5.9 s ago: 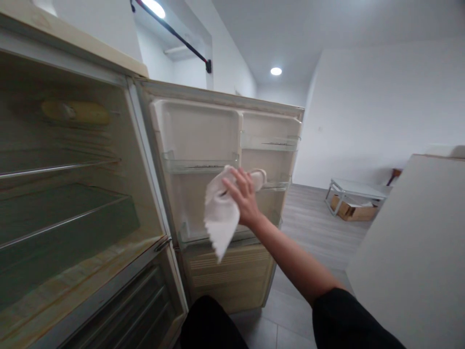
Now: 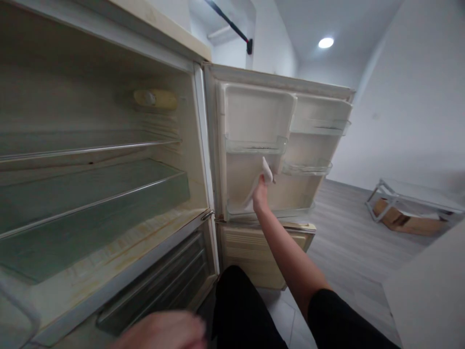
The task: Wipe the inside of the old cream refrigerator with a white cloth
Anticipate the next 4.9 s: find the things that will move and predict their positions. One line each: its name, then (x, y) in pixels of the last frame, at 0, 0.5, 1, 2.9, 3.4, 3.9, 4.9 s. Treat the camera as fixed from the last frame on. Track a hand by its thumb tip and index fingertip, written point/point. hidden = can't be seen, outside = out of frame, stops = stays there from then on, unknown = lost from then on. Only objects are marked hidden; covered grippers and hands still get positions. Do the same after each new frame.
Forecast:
white cloth: (265, 175) (237, 185) (247, 212) hidden (300, 234) (308, 247) (285, 236)
large refrigerator door with clear shelves: (272, 153) (269, 151) (274, 155) (284, 158) (280, 154) (282, 155) (282, 158)
right hand: (262, 175)/(262, 173) (222, 187)/(219, 186) (247, 212)/(251, 214) unknown

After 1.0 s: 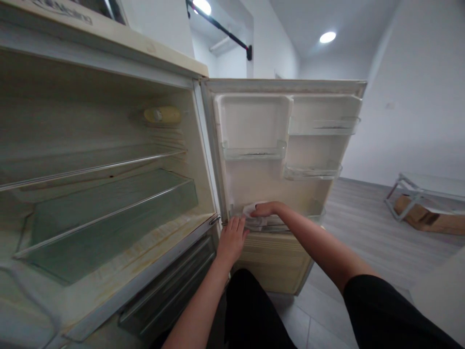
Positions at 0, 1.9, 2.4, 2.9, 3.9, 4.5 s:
white cloth: (252, 215) hidden (308, 236) (317, 250) (292, 239) (249, 240)
large refrigerator door with clear shelves: (276, 157) (286, 160) (282, 156) (284, 157) (284, 160) (289, 161)
left hand: (246, 231)/(245, 216) (241, 233)/(234, 217) (245, 237)/(240, 219) (243, 241)/(237, 220) (243, 242)/(240, 219) (239, 244)/(237, 221)

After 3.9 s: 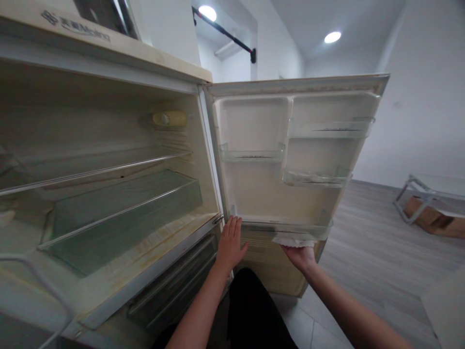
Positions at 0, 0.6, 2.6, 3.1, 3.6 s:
white cloth: (294, 239) (251, 239) hidden outside (227, 313)
large refrigerator door with clear shelves: (286, 161) (290, 162) hidden (53, 215) (96, 183)
right hand: (301, 231)/(287, 229) (244, 234)/(230, 237) unknown

